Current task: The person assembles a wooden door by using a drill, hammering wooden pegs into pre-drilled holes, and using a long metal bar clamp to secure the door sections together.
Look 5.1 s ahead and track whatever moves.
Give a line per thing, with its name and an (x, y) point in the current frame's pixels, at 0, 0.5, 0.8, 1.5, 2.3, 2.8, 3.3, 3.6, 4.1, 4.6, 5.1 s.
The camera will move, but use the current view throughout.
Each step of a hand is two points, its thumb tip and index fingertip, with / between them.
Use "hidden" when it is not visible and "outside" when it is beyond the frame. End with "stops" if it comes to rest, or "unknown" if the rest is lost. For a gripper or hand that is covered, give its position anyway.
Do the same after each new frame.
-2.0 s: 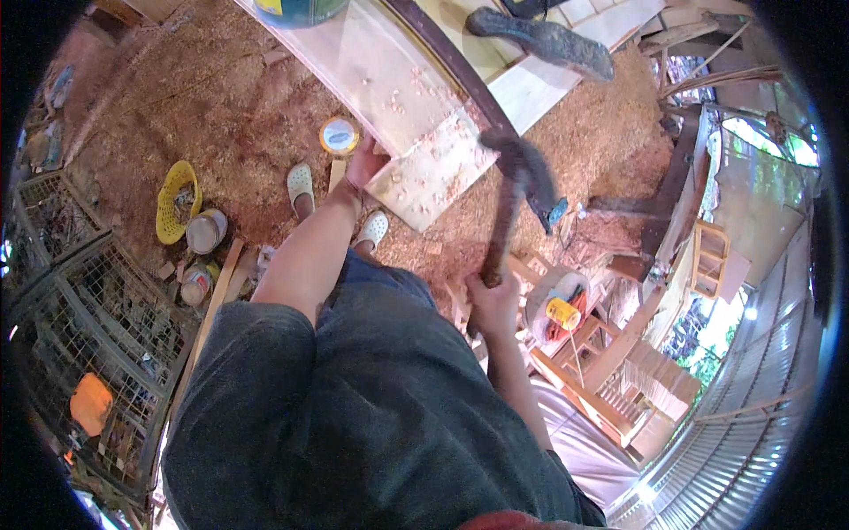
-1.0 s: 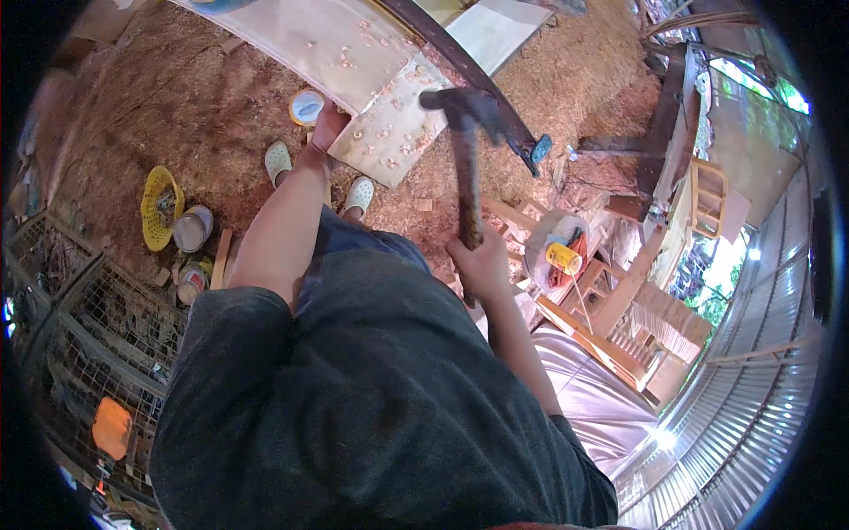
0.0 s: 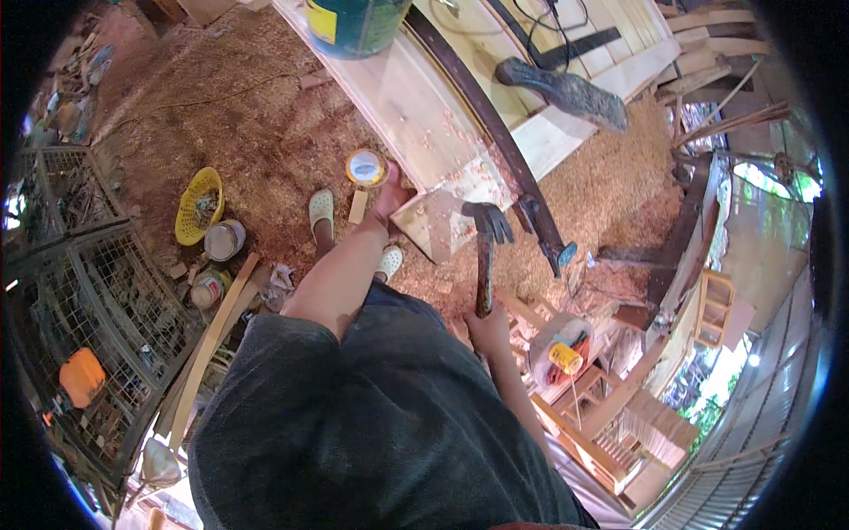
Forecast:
claw hammer with wooden handle: (484, 262) (487, 257) (485, 258) (486, 252) (495, 268) (493, 266) (490, 269) (498, 266) (492, 260) (474, 273) (297, 147)
left hand: (388, 158)/(434, 179) (393, 157)/(431, 163) (391, 169)/(432, 168) (388, 180)/(410, 186) (213, 5)/(215, 4) outside outside/(368, 8) (350, 7)/(354, 14) (358, 31)/(360, 31) outside outside
right hand: (468, 309)/(479, 315) (473, 307)/(483, 310) (469, 310)/(484, 311) (470, 304)/(483, 301) (473, 314)/(481, 321) (472, 315)/(472, 319) (467, 315)/(472, 314) (484, 315)/(489, 312) (479, 314)/(485, 310) (439, 306)/(449, 310) (231, 159)/(232, 175)

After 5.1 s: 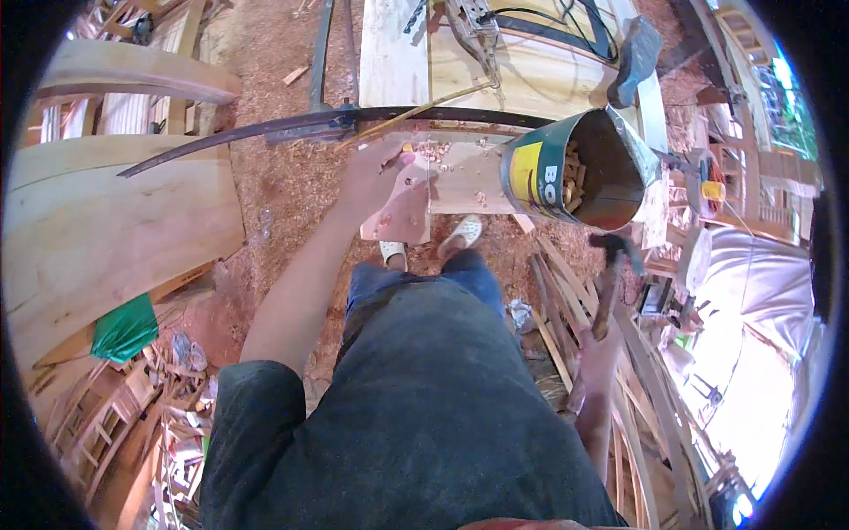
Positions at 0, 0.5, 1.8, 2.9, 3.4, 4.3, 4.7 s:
claw hammer with wooden handle: (609, 285) (517, 254) (484, 176) (526, 158) (561, 165) (481, 194) (503, 243)
left hand: (410, 157)/(406, 148) (414, 145)/(416, 135) (371, 141)/(400, 160) (372, 142)/(403, 145) (373, 146)/(399, 148) (374, 137)/(407, 136) (377, 130)/(409, 134)
right hand: (583, 325)/(589, 329) (484, 311)/(497, 313) (477, 236)/(484, 234) (462, 244)/(471, 245) (472, 240)/(487, 236) (471, 251)/(487, 235) (489, 292)/(505, 274)

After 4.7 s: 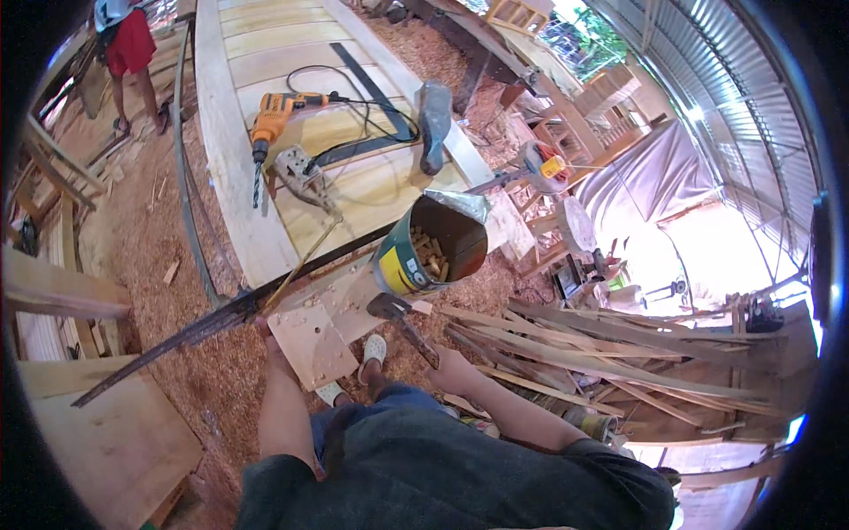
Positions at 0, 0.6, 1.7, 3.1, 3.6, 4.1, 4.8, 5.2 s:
claw hammer with wooden handle: (411, 331) (386, 309) (399, 290) (401, 321) (390, 313) (444, 281) (559, 337) (569, 342)
left hand: (268, 301)/(292, 292) (270, 309)/(295, 295) (263, 315)/(290, 298) (314, 325)/(305, 316) (316, 331)/(315, 321) (315, 331)/(301, 319) (287, 324)/(307, 316) (282, 332)/(304, 319)
right hand: (427, 372)/(430, 351) (397, 358)/(410, 350) (394, 351)/(406, 352) (412, 364)/(424, 355) (397, 376)/(411, 369) (427, 357)/(435, 349) (444, 352)/(440, 343) (472, 351)/(465, 347)

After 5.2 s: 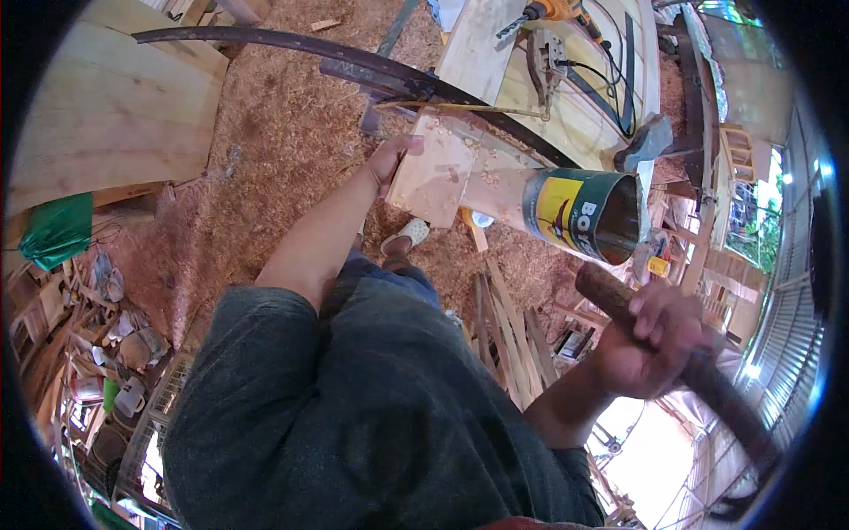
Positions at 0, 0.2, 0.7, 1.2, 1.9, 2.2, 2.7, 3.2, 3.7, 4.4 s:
claw hammer with wooden handle: (703, 378) (482, 224) (488, 218) (482, 226) (482, 222) (488, 236) (532, 230) (505, 239) (483, 285) (510, 281)
left hand: (420, 139)/(440, 151) (433, 141)/(450, 152) (428, 141)/(446, 154) (425, 140)/(441, 154) (427, 142)/(442, 155) (422, 140)/(435, 154) (419, 146)/(429, 155) (418, 144)/(431, 152) (406, 129)/(420, 136) (375, 126)/(366, 119)
right hand: (640, 319)/(629, 311) (477, 273)/(483, 273) (478, 265)/(483, 267) (465, 274)/(474, 274) (464, 269)/(470, 273) (462, 288)/(472, 294) (486, 282)/(493, 287) (474, 291)/(482, 295) (484, 331)/(497, 328) (527, 318)/(536, 307)

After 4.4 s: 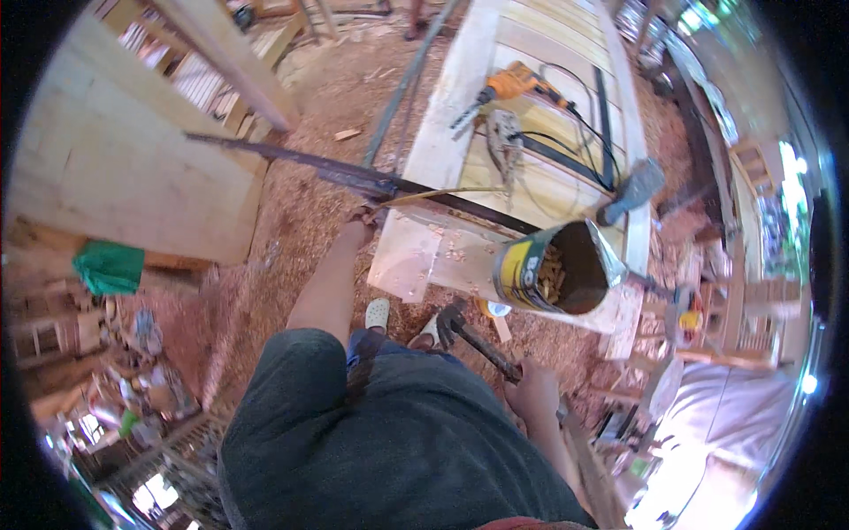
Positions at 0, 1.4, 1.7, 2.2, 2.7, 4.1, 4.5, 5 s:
claw hammer with wooden handle: (480, 344) (480, 200) (470, 186) (507, 268) stops
yellow extension cord with socket box: (438, 193) (356, 116) (344, 128) (287, 154) (288, 157) (423, 133) stops
left hand: (372, 224)/(366, 219) (280, 141)/(274, 114) (274, 151)/(271, 126) (263, 167)/(264, 149) (218, 171)/(245, 158) (366, 166)/(356, 161) (374, 153)/(350, 151) (357, 123)/(344, 120)
right hand: (508, 382)/(518, 371) (490, 245)/(508, 239) (475, 219)/(494, 207) (278, 147)/(284, 141) (270, 125)/(278, 125) (320, 333)/(325, 334) (328, 332)/(329, 331) (326, 297)/(330, 294)

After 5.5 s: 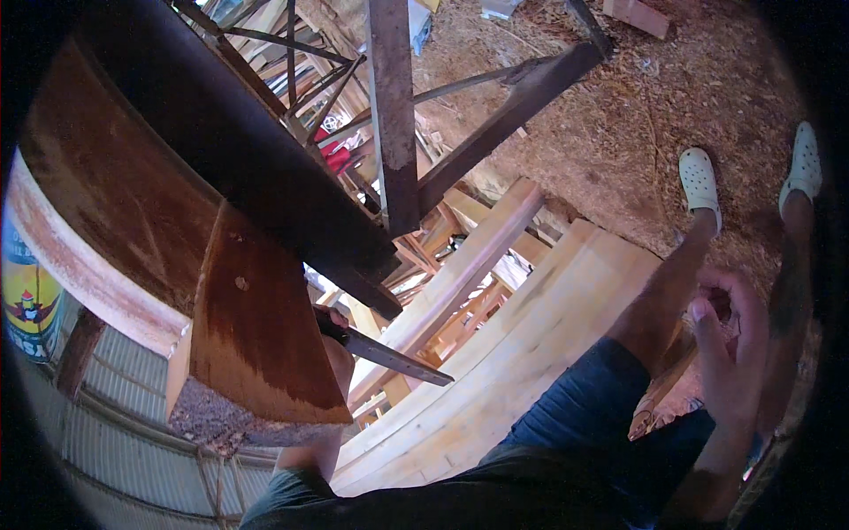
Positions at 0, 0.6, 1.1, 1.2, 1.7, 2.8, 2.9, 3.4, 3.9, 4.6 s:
left hand: (299, 310)/(319, 310) (306, 310)/(332, 308) (334, 283)/(361, 281) (342, 274)/(361, 265) (286, 276)/(292, 258) (209, 100)/(220, 85) (206, 124)/(214, 113) (80, 99)/(92, 87) unknown
right hand: (705, 302)/(709, 280) (693, 276)/(697, 265) (775, 352)/(776, 340) unknown

